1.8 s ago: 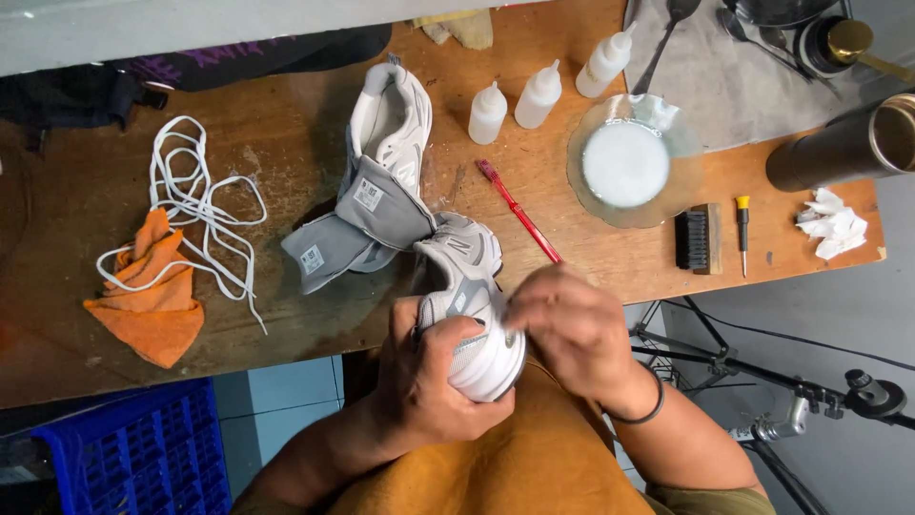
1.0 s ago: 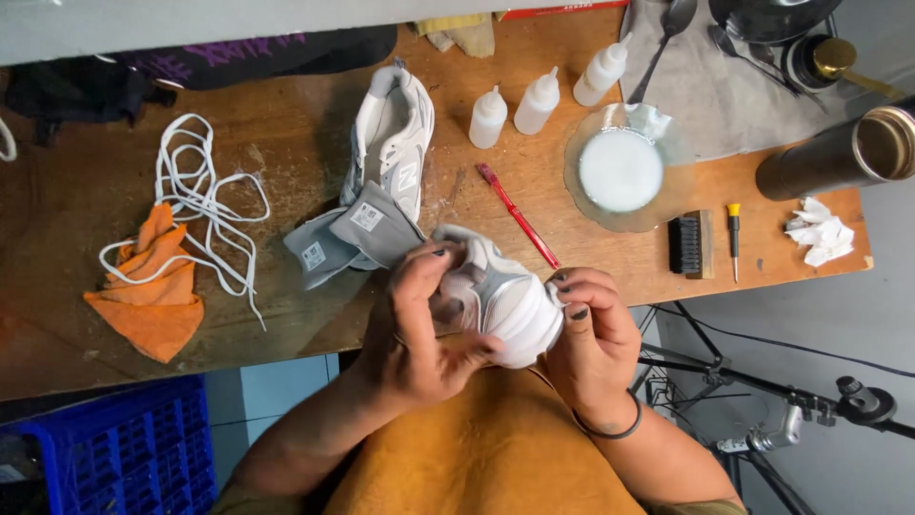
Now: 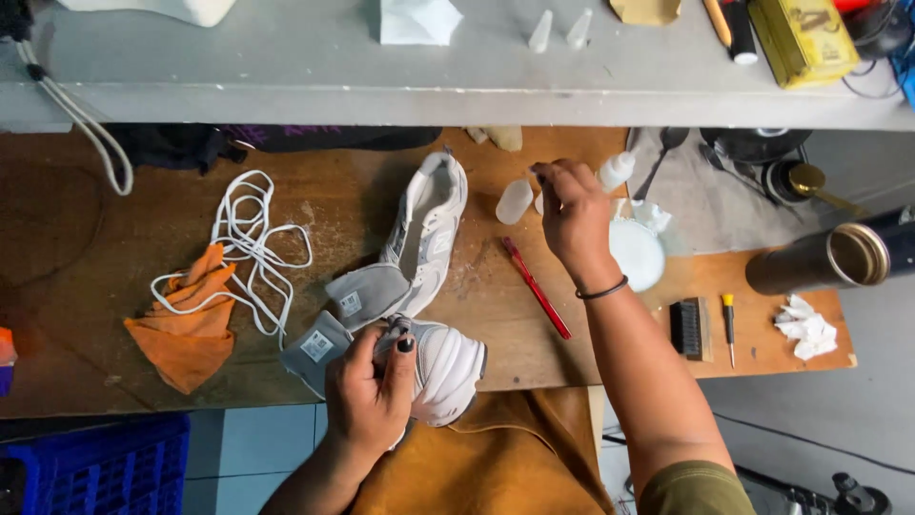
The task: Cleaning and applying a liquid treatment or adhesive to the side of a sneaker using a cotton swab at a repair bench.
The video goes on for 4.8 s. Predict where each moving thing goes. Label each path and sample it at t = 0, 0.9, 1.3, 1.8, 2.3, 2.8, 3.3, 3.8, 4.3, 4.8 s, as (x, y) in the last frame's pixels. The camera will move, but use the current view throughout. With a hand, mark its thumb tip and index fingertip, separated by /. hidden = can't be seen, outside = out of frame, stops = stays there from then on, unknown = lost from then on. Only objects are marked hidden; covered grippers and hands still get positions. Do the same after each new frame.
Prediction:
white and grey sneaker: (429, 372) (429, 359) (422, 347) (431, 363) (418, 390) (424, 408) (445, 425) (443, 408) (450, 398) (457, 423)
small white cotton wad: (544, 290) (562, 182) (574, 228) (569, 227) (555, 214) (525, 294) (482, 411) (471, 425) (460, 439) (482, 391)
translucent plastic squeeze bottle: (515, 200) (513, 206) (547, 277) (546, 272) (513, 270) (510, 196) stops
left hand: (402, 344)/(399, 342) (407, 331)/(409, 332) (395, 324)/(388, 340) (412, 339)/(406, 335) (403, 363)/(395, 378) (414, 391)/(405, 387) (439, 437)/(423, 439) (443, 408)/(422, 432) (448, 400)/(428, 426) (447, 421)/(426, 436)
right hand: (546, 176)/(534, 168) (564, 186)/(566, 185) (579, 233)/(575, 230) (561, 244)/(561, 243) (552, 222)/(555, 216) (536, 178)/(528, 174) (499, 413)/(486, 409) (496, 440)/(478, 423) (501, 451)/(474, 434) (492, 390)/(483, 392)

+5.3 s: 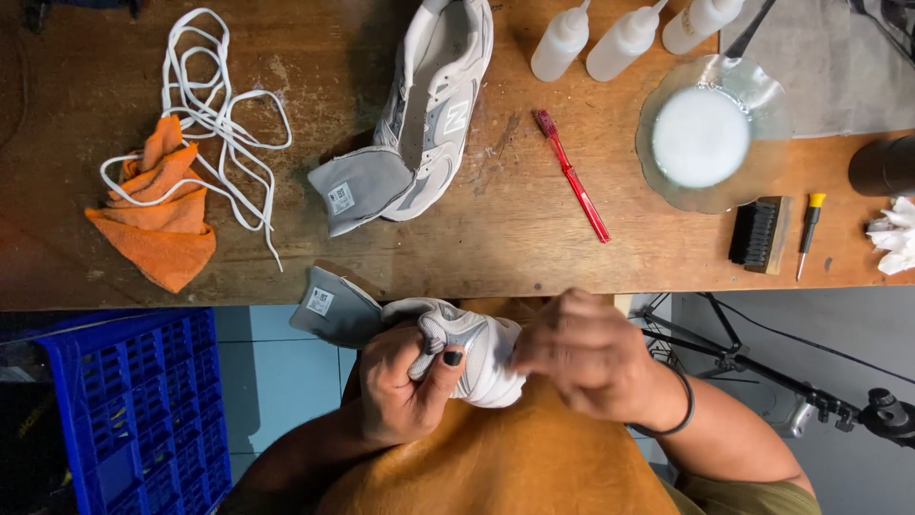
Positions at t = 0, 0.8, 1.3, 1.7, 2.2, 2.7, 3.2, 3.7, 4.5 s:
white and grey sneaker: (465, 351) (481, 322) (481, 311) (476, 316) (472, 315) (464, 313) (411, 342) (410, 374) (441, 364)
small white cotton wad: hidden hidden hidden (530, 296) (525, 286) (524, 321) (518, 289) (448, 388) (483, 399)
left hand: (454, 355)/(427, 368) (472, 317)/(447, 338) (468, 305)/(454, 315) (460, 306)/(443, 323) (451, 306)/(433, 328) (439, 297)/(432, 317) (373, 328)/(391, 307) (375, 386)/(384, 374) (493, 414)/(467, 365)
right hand: (537, 354)/(509, 355) (555, 346)/(525, 326) (541, 359)/(518, 342) (569, 287)/(534, 300) (543, 286)/(522, 296) (545, 295)/(523, 308) (522, 278)/(517, 286) (462, 377)/(458, 382) (506, 394)/(494, 387)

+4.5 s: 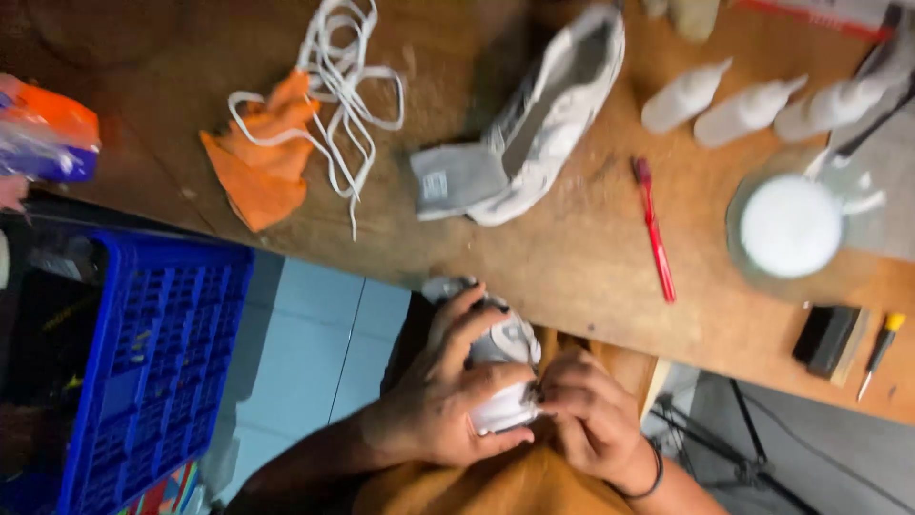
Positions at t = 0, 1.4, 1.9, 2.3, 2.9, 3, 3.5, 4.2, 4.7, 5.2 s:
white and grey sneaker: (497, 358) (522, 334) (531, 327) (540, 328) (545, 325) (545, 329) (540, 325) (496, 316) (487, 320) (533, 309)
small white cotton wad: (532, 405) (553, 379) (553, 370) (569, 363) (570, 360) (570, 359) (570, 356) (553, 347) (555, 349) (582, 308)
left hand: (536, 424)/(528, 364) (540, 369)/(549, 337) (545, 357)/(555, 322) (551, 355)/(566, 322) (557, 356)/(575, 322) (552, 356)/(575, 323) (554, 355)/(566, 320) (492, 361)/(502, 321) (519, 354)/(511, 308) (551, 348)/(552, 276)
right hand: (559, 406)/(545, 397) (583, 372)/(555, 375) (582, 382)/(556, 370) (598, 365)/(567, 361) (598, 370)/(571, 358) (592, 372)/(566, 359) (591, 353)/(566, 351) (567, 348)/(563, 351) (568, 352)/(560, 353) (593, 310)/(588, 311)

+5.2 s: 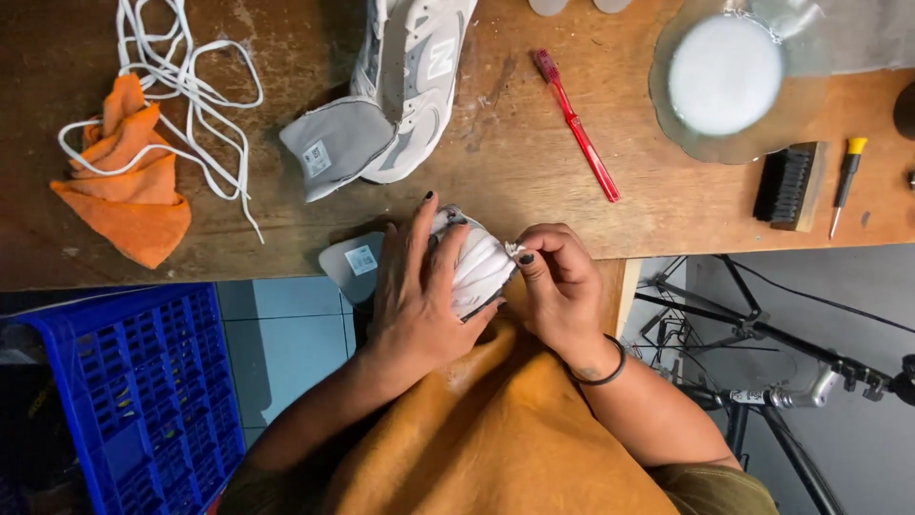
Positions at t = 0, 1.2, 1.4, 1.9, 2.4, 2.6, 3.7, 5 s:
small white cotton wad: (515, 252) hidden hidden hidden hidden hidden hidden (500, 197)
left hand: (498, 300)/(469, 231) (536, 284)/(510, 225) (536, 284)/(505, 223) (536, 284)/(502, 222) (531, 286)/(501, 221) (524, 293)/(499, 220) (482, 295)/(458, 201) (482, 293)/(452, 204)
right hand: (526, 251)/(522, 252) (530, 272)/(514, 282) (525, 274)/(508, 278) (525, 253)/(508, 261) (530, 275)/(516, 281) (533, 281)/(520, 285) (496, 279)/(488, 271) (520, 222)/(502, 210)

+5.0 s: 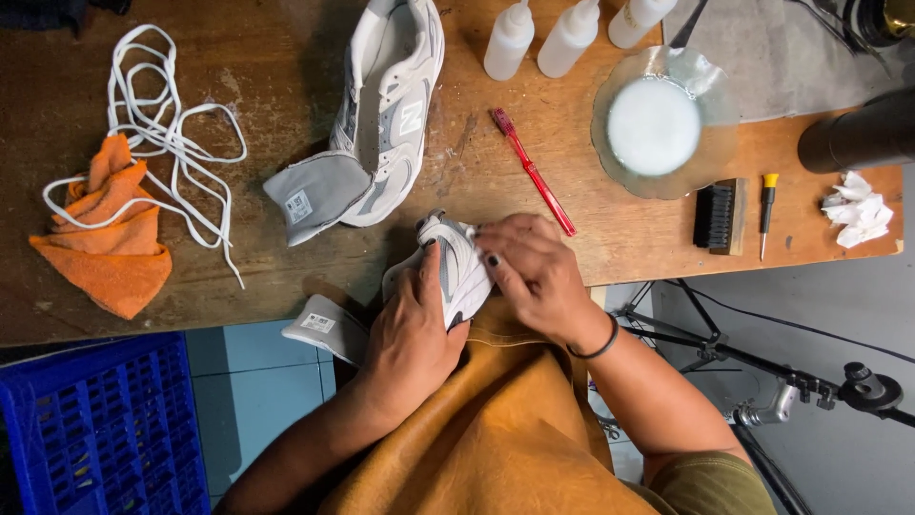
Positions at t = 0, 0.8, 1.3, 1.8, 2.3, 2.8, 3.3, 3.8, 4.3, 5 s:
small white cotton wad: (473, 233) (481, 286) (485, 272) (488, 257) (492, 243) (491, 230) (488, 237) (468, 284) (482, 265) (489, 243)
right hand: (492, 255)/(475, 245) (491, 282)/(483, 286) (503, 265)/(493, 270) (501, 256)/(490, 264) (504, 246)/(491, 254) (501, 228)/(499, 222) (489, 240)/(487, 231) (482, 278)/(477, 278) (495, 262)/(485, 265) (492, 264)/(486, 265)

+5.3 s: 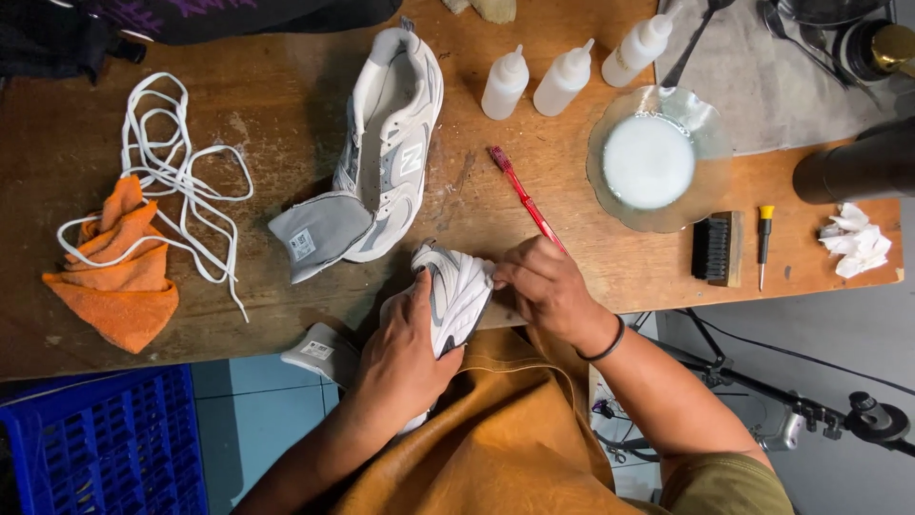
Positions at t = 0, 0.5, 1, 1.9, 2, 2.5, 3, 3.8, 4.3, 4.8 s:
white and grey sneaker: (437, 315) (436, 313) (435, 315) (436, 313) (437, 316) (437, 329) (442, 342) (446, 333) (452, 325) (455, 289)
left hand: (461, 350)/(422, 269) (460, 350)/(422, 269) (459, 350)/(420, 269) (459, 348)/(421, 268) (459, 348)/(421, 269) (460, 346)/(418, 262) (446, 349)/(428, 267) (458, 327)/(444, 256) (452, 330)/(418, 276) (452, 315)/(415, 256)
right hand: (500, 293)/(492, 289) (502, 284)/(490, 284) (498, 303)/(484, 291) (493, 263)/(490, 268) (486, 287)/(480, 290) (479, 340)/(470, 333) (479, 327)/(476, 320) (485, 312)/(473, 312) (474, 352)/(466, 352) (474, 368)/(468, 368)

